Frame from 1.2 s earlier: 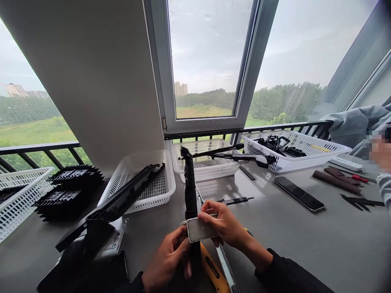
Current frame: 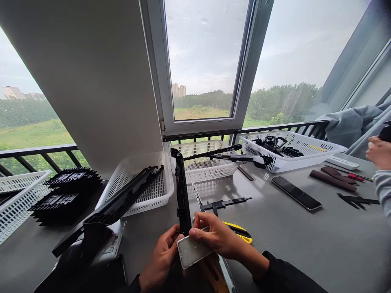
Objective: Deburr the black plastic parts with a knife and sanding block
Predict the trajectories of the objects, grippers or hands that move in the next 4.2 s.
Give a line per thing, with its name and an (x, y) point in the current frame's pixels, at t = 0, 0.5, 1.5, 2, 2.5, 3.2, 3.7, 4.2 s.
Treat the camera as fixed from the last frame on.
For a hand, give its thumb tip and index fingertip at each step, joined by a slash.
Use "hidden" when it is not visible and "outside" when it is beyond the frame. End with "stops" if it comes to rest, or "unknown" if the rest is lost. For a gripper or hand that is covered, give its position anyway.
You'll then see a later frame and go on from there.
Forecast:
grey sanding block: (194, 249) (201, 224) (196, 235) (197, 232) (189, 244) (196, 231) (201, 218) (182, 240)
left hand: (187, 234)/(194, 231) (188, 234)/(196, 231) (193, 238)/(199, 240) (194, 240)/(200, 240) (195, 243)/(199, 245) (194, 240)/(199, 243) (191, 237)/(199, 234) (189, 238)/(190, 235)
right hand: (189, 230)/(200, 231) (194, 215)/(203, 221) (190, 221)/(202, 224) (190, 219)/(202, 223) (185, 225)/(197, 229) (189, 219)/(200, 222) (202, 208)/(203, 214) (190, 251)/(187, 247)

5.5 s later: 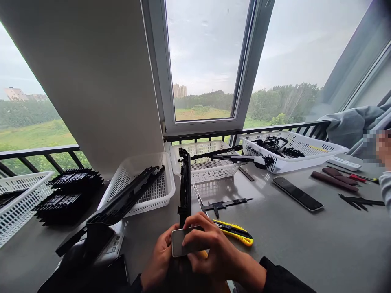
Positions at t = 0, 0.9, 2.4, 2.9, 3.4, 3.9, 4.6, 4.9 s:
grey sanding block: (185, 242) (190, 228) (189, 226) (193, 227) (191, 228) (186, 231) (186, 233) (190, 231)
right hand: (196, 247)/(187, 244) (195, 240)/(188, 236) (196, 238)/(187, 233) (199, 241)/(189, 233) (198, 238)/(188, 232) (195, 240)/(185, 235) (196, 241)/(185, 235) (200, 242)/(188, 234)

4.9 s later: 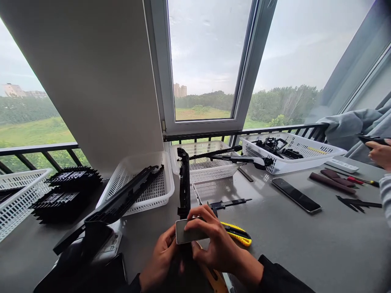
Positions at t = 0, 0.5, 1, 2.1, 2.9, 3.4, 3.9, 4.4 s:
grey sanding block: (189, 231) (191, 229) (193, 225) (187, 233) (187, 237) (183, 249) (189, 260) hidden
right hand: (199, 242)/(187, 234) (198, 241)/(187, 233) (199, 239)/(188, 230) (197, 244)/(186, 236) (196, 246)/(183, 238) (199, 258)/(187, 252) (201, 265)/(201, 251) (184, 240)/(193, 246)

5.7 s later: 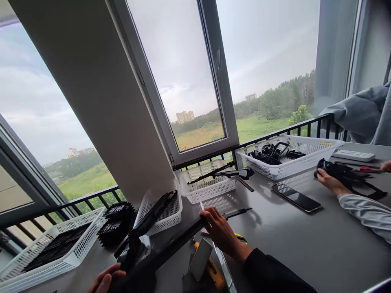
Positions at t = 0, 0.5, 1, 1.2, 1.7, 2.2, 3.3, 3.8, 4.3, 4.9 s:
long black plastic part: (156, 260) (172, 257) (187, 253) (195, 251) (202, 267) (211, 272) hidden hidden hidden outside
orange-yellow rotary tool: (213, 271) (213, 271) (209, 261) (225, 262) outside outside (249, 276) (252, 272) (247, 292) outside
right hand: (205, 222)/(197, 218) (213, 231)/(215, 207) (215, 269)/(208, 245) (230, 287)/(222, 249) outside outside (239, 266)/(255, 280) (239, 260)/(248, 271) (231, 275)/outside outside

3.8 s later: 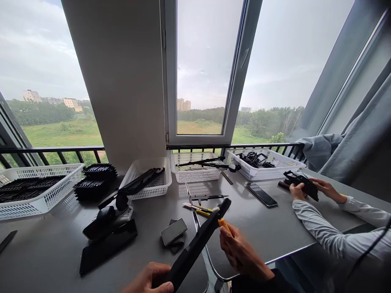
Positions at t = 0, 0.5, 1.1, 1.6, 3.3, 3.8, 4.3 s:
long black plastic part: hidden hidden (197, 260) (192, 264) hidden hidden (188, 276)
orange-yellow rotary tool: (227, 230) (224, 239) (220, 278) (208, 287) (219, 271) (227, 253) (216, 283)
right hand: (217, 223)/(217, 233) (212, 229)/(216, 246) (204, 276)/(219, 289) (193, 283)/outside (206, 260)/(222, 282) (214, 246)/(228, 267) (198, 280)/outside

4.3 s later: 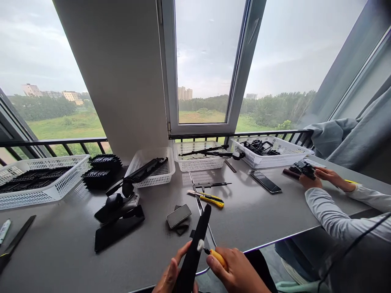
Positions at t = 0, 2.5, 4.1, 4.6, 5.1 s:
long black plastic part: (193, 254) (190, 250) (199, 267) (195, 266) (191, 258)
orange-yellow rotary tool: (219, 260) (210, 289) (230, 248) (221, 269) outside
left hand: (170, 252)/(193, 239) (187, 230)/(191, 222) (196, 282)/(199, 257) (189, 270)/(194, 252) (175, 247)/(190, 238)
right hand: (202, 258)/(217, 276) outside (216, 242)/(227, 259) (206, 265)/(216, 280) outside

